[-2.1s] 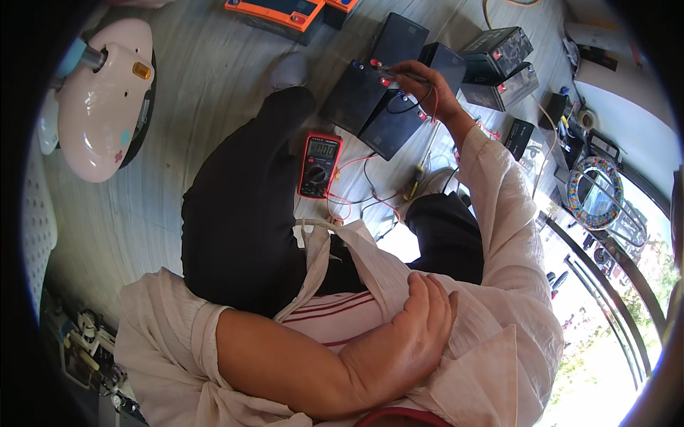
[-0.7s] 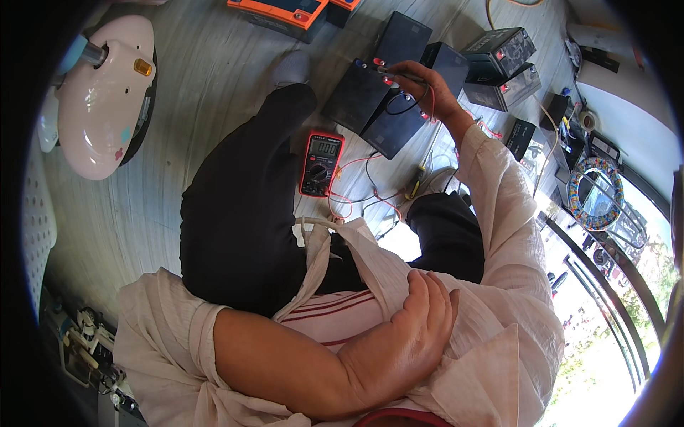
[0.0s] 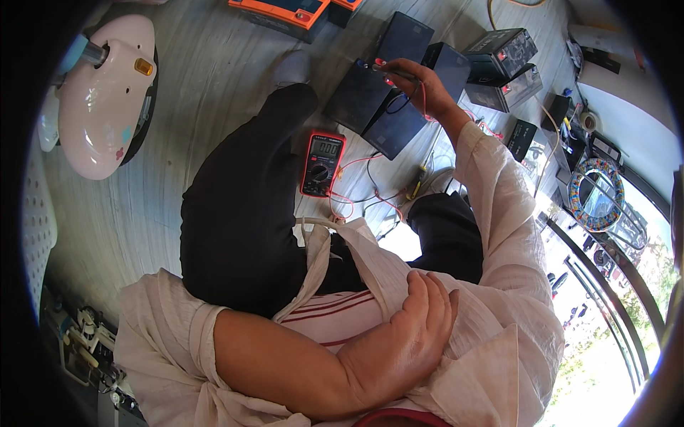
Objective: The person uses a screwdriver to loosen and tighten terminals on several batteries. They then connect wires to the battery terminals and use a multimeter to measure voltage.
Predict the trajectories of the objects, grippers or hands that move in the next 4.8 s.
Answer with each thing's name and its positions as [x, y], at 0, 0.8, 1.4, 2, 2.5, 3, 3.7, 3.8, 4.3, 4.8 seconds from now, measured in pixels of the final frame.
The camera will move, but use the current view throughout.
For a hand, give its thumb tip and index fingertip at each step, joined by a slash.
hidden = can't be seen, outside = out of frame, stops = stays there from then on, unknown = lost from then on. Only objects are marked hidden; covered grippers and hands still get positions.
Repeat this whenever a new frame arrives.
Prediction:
multimeter test probes with leads: [398, 73] [398, 71] [401, 76] [449, 117] stops
left hand: [429, 329]/[449, 291] [430, 330]/[450, 293] [430, 333]/[451, 293] [440, 328]/[458, 293] [442, 325]/[460, 289] unknown
right hand: [389, 80]/[385, 70] [387, 76]/[384, 68] [393, 81]/[390, 72] [442, 120]/[437, 111] [438, 120]/[434, 112] stops

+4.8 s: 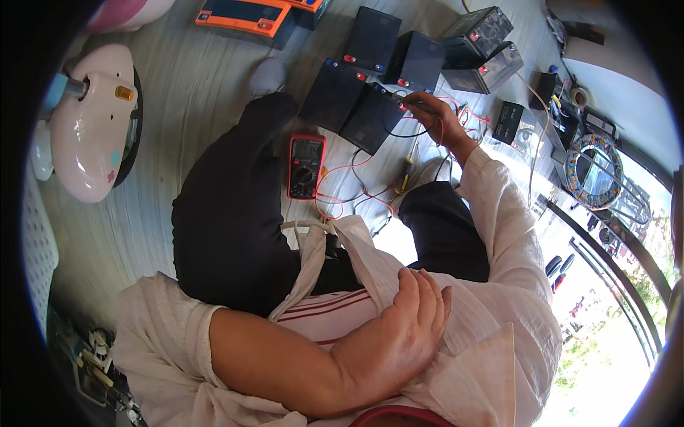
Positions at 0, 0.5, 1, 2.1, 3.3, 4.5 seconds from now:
multimeter test probes with leads: [419, 105] [515, 207] [442, 282] hidden hidden hidden
black battery with red and blue terminals: [372, 41] [372, 41] [372, 41] [372, 41] [360, 46] [404, 43]
left hand: [420, 327]/[439, 289] [385, 320]/[415, 298] [378, 243]/[388, 220] [386, 97]/[376, 91] [388, 19]/[360, 6] [279, 99]/[277, 119]
right hand: [409, 111]/[405, 104] [505, 199]/[508, 210] [451, 267]/[445, 270] [468, 185]/[467, 184] [430, 82]/[428, 86] [392, 134]/[396, 141]

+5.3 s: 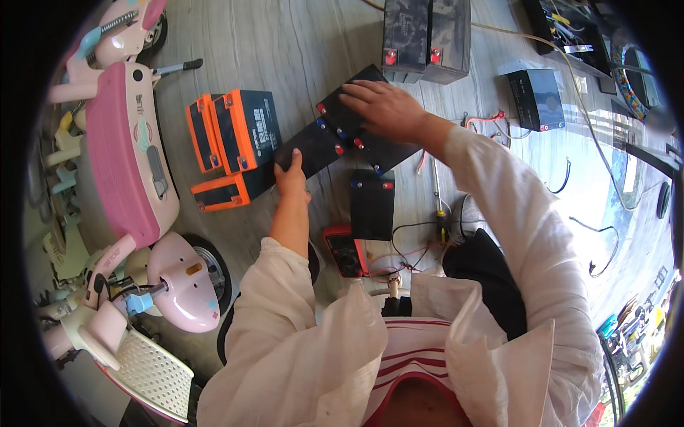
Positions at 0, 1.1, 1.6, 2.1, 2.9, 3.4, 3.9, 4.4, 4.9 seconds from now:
black battery with red and blue terminals: [310, 149] [309, 146] [308, 149] [333, 104] [339, 96] stops
black battery with red and blue terminals: [372, 205] [372, 205] [372, 205] [372, 205] [381, 206] [367, 197] [341, 142] stops
black battery with red and blue terminals: [354, 104] [381, 125] [375, 127] [407, 97] [414, 93] [414, 93] [414, 93] [414, 93] [408, 95]
black battery with red and blue terminals: [389, 147] [389, 147] [389, 147] [389, 147] [412, 157] [416, 155] [415, 147] [412, 138] [413, 143]
dusty gray-black battery: [406, 38] [405, 32] [395, 21] stops
dusty gray-black battery: [449, 38] [450, 31] [439, 27] stops
left hand: [297, 149]/[283, 158] [304, 147]/[290, 147] [309, 151]/[292, 150] [337, 112]/[319, 102] [393, 208]/[353, 169] [369, 217]/[374, 175] [343, 170]/[363, 133] [350, 168]/[361, 128] [352, 166]/[361, 126]
right hand: [365, 119]/[351, 93] [393, 79]/[429, 75] [382, 118]/[397, 89] [410, 124]/[417, 79] [423, 183]/[405, 143] [415, 174]/[401, 142] [416, 178]/[409, 126] [405, 166]/[410, 107] [403, 91]/[408, 70]

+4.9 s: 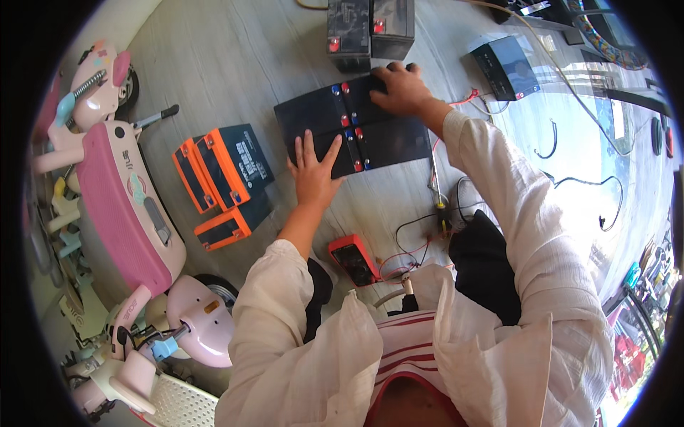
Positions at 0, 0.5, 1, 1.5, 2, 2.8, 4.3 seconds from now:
left hand: [341, 178]/[340, 138] [322, 116]/[298, 94] [328, 113]/[300, 94] [330, 120]/[301, 99] [321, 122]/[293, 102] [336, 332]/[322, 290] [353, 324]/[343, 287]
right hand: [373, 95]/[373, 73] [426, 119]/[432, 103] [414, 168]/[426, 112] [414, 168]/[426, 111] [402, 137]/[404, 128] [495, 208]/[494, 205] [484, 191]/[484, 185]

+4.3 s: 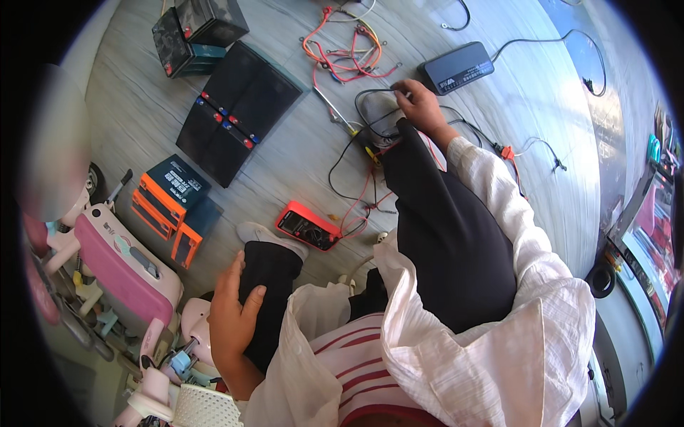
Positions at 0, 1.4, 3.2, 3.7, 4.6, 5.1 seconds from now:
wire harness with socket and red terminal caps: hidden hidden [607, 285] [159, 307] [221, 348] [227, 343]
left hand: [261, 288]/[239, 254] [253, 297]/[233, 264] [241, 303]/[235, 264] [110, 299]/[101, 276] [134, 353]/[136, 330] [134, 340]/[128, 323]
right hand: [397, 95]/[396, 89] [495, 179]/[491, 176] [622, 292]/[618, 275] [222, 330]/[219, 319] [147, 293]/[154, 282] [138, 296]/[139, 284]

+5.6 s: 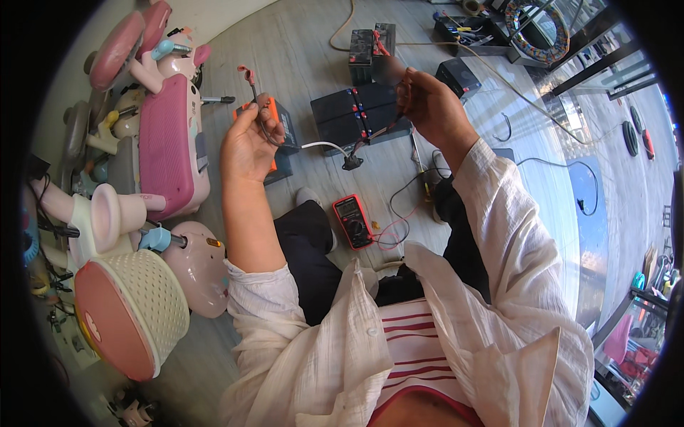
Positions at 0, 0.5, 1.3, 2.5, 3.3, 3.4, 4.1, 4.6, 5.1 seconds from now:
wire harness with socket and red terminal caps: [351, 156] [356, 150] [359, 154] [367, 196] [369, 182] [372, 185] [365, 169] [370, 172] [378, 187]
left hand: [253, 106]/[266, 100] [266, 109]/[270, 102] [343, 109]/[352, 109] [324, 126]/[326, 145] [259, 109]/[273, 111] [256, 110]/[272, 111] [257, 109]/[274, 109] [275, 107]/[292, 108] [288, 108]/[303, 114]
right hand: [410, 70]/[391, 75] [402, 77]/[386, 79] [348, 136]/[345, 137] [347, 147]/[329, 117] [404, 80]/[391, 93] [406, 79]/[392, 92] [408, 79]/[394, 92] [406, 83]/[394, 97] [405, 96]/[394, 105]

